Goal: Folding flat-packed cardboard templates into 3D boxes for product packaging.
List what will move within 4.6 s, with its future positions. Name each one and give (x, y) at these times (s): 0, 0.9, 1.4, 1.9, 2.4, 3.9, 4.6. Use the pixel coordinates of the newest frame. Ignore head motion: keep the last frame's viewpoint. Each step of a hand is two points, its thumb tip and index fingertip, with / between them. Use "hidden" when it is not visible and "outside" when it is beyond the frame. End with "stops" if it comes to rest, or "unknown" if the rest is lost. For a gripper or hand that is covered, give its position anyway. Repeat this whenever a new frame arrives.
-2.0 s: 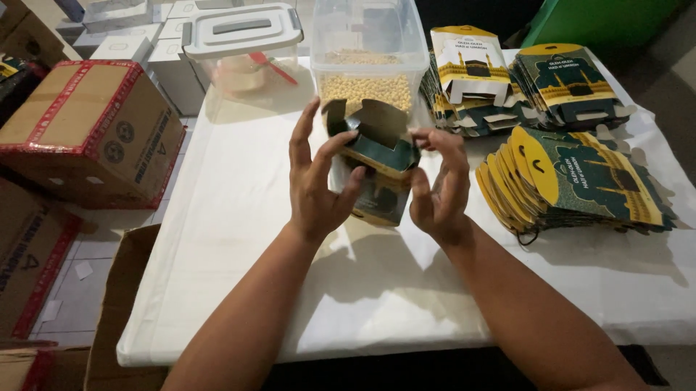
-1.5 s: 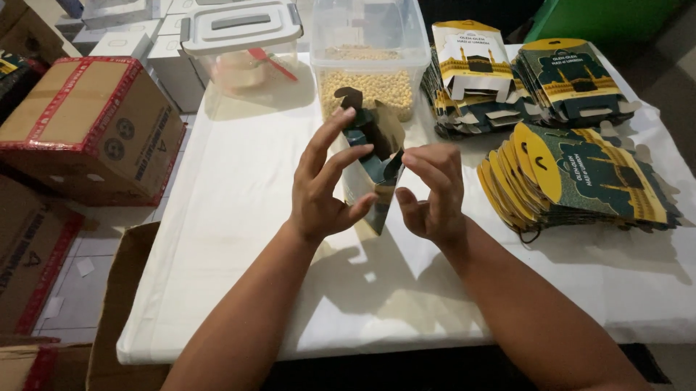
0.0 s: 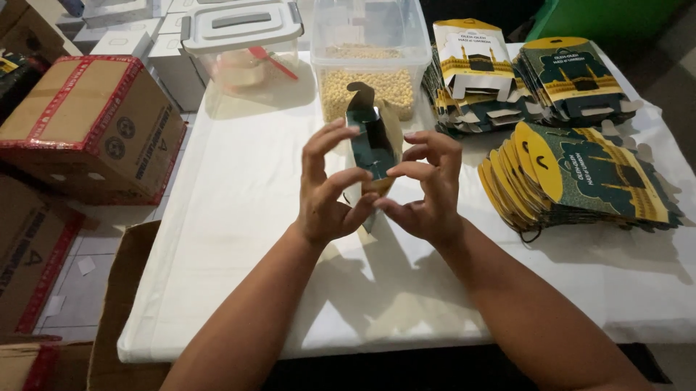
green and yellow cardboard gift box: (374, 159) (389, 144) (368, 144) (368, 144) (366, 139) (389, 155) (378, 154)
left hand: (380, 196)/(371, 174) (382, 180)/(383, 158) (375, 178)/(379, 159) (371, 179)/(371, 172) (369, 167)/(341, 146) (382, 177)/(366, 155) (361, 166)/(371, 155)
right hand: (372, 201)/(392, 177) (407, 155)/(397, 148) (396, 170)/(394, 168) (381, 173)/(377, 167) (367, 215)/(361, 164) (385, 158)/(393, 162) (401, 153)/(381, 139)

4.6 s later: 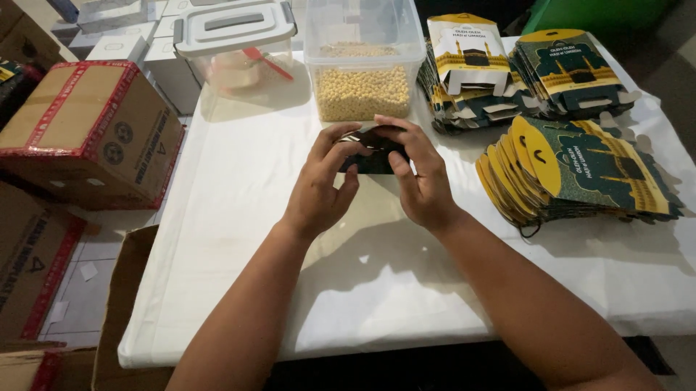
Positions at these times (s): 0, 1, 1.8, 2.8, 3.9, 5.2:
green and yellow cardboard gift box: (372, 152) (355, 154) (358, 138) (370, 157) stops
left hand: (356, 164)/(365, 153) (364, 174)/(364, 161) (351, 156)/(332, 133) (385, 199)/(363, 156) (384, 187)/(362, 161) (386, 190)/(360, 160)
right hand: (395, 150)/(375, 136) (370, 165)/(370, 152) (386, 153)/(392, 125) (395, 193)/(383, 149) (385, 166)/(394, 117) (388, 170)/(391, 118)

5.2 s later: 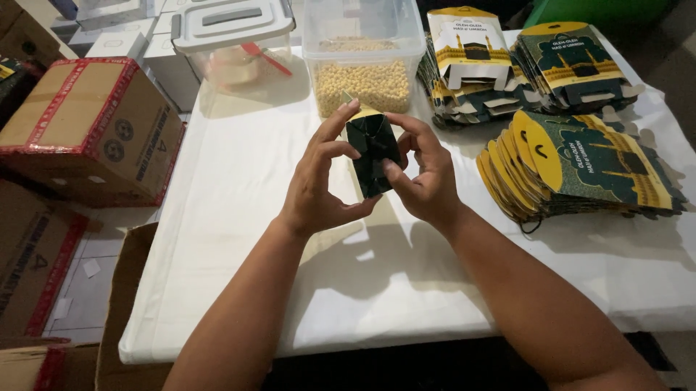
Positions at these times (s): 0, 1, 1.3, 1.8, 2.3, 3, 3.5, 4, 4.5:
green and yellow cardboard gift box: (372, 149) (364, 154) (368, 154) (367, 151) (367, 152) (360, 97) (372, 152) (353, 156) (361, 164)
left hand: (385, 186)/(359, 156) (351, 168)/(343, 131) (373, 200)/(349, 144) (370, 194)/(350, 150) (367, 196)/(349, 145) (317, 130)/(301, 108) (360, 158)/(308, 96) (376, 184)/(304, 102) (371, 181)/(353, 115)
right hand: (387, 166)/(390, 114) (372, 178)/(393, 119) (374, 188)/(391, 119) (370, 188)/(388, 148) (371, 184)/(388, 142) (396, 134)/(436, 91) (385, 142)/(399, 112) (398, 136)/(391, 126) (381, 172)/(370, 162)

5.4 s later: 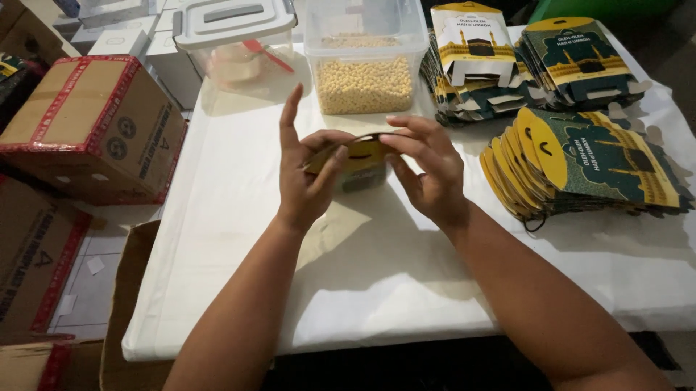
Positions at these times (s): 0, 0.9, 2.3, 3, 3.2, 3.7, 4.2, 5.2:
green and yellow cardboard gift box: (357, 161) (355, 162) (363, 161) (366, 164) (365, 164) (364, 167) (298, 161) hidden
left hand: (341, 148)/(291, 89) (329, 141)/(317, 106) (360, 167)/(340, 154) (330, 140)/(333, 157) (335, 144)/(335, 154) (330, 168)/(341, 141) (292, 192)/(277, 167) (212, 153)/(207, 139)
right hand: (389, 154)/(382, 138) (376, 162)/(384, 139) (378, 160)/(399, 143) (407, 146)/(393, 145) (402, 142)/(411, 148) (401, 155)/(372, 160) (362, 201)/(362, 177) (360, 200)/(360, 179)

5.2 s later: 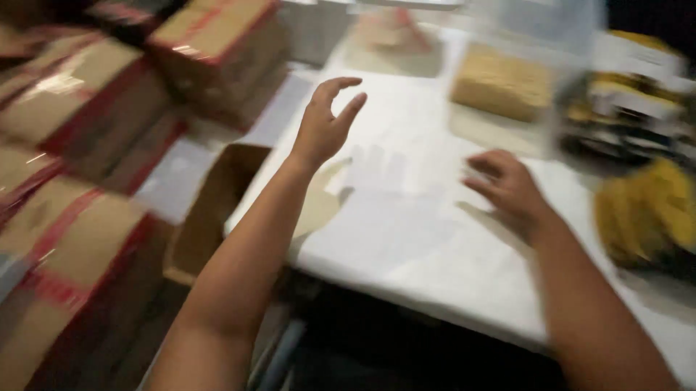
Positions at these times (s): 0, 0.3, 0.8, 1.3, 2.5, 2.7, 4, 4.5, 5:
green and yellow cardboard gift box: (676, 206) (676, 206) (676, 206) outside (504, 124) (495, 117) (506, 131) (521, 122) (519, 127)
left hand: (365, 94)/(360, 82) (480, 156)/(478, 140) (496, 156)/(491, 144) (482, 152)/(482, 144) (516, 185)/(500, 82) (500, 166)/(472, 79) (497, 130)/(504, 115) (516, 163)/(540, 128) (514, 153)/(518, 105)
right hand: (462, 184)/(467, 166) (497, 159)/(498, 148) outside outside (518, 167)/(508, 115) (535, 158)/(531, 95) (556, 140)/(546, 120) (505, 158)/(568, 134) (523, 152)/(527, 138)

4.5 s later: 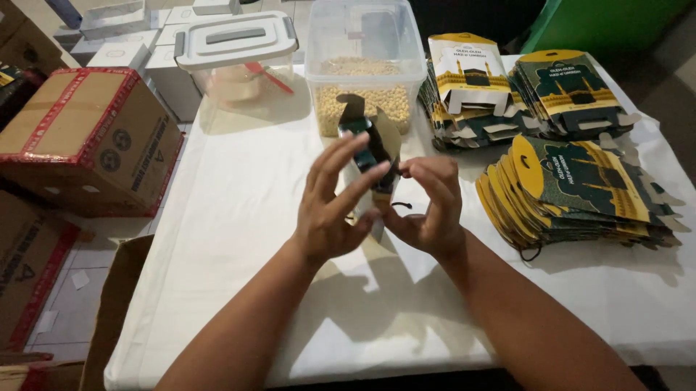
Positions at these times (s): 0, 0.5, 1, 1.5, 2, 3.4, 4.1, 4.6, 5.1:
green and yellow cardboard gift box: (375, 161) (374, 168) (374, 168) (373, 164) (389, 155) (374, 171) (369, 167) (376, 159) (380, 161)
left hand: (381, 209)/(389, 168) (373, 201)/(354, 157) (376, 204)/(370, 189) (364, 210)/(348, 155) (366, 191)/(353, 146) (376, 213)/(381, 198) (369, 190)/(341, 163) (366, 181)/(360, 173) (385, 196)/(374, 170)
right hand: (374, 201)/(414, 167) (385, 193)/(383, 178) (381, 192)/(374, 183) (384, 212)/(386, 176) (415, 161)/(421, 141) (391, 208)/(389, 194) (372, 234)/(375, 183) (386, 178)/(394, 173) (379, 173)/(388, 181)

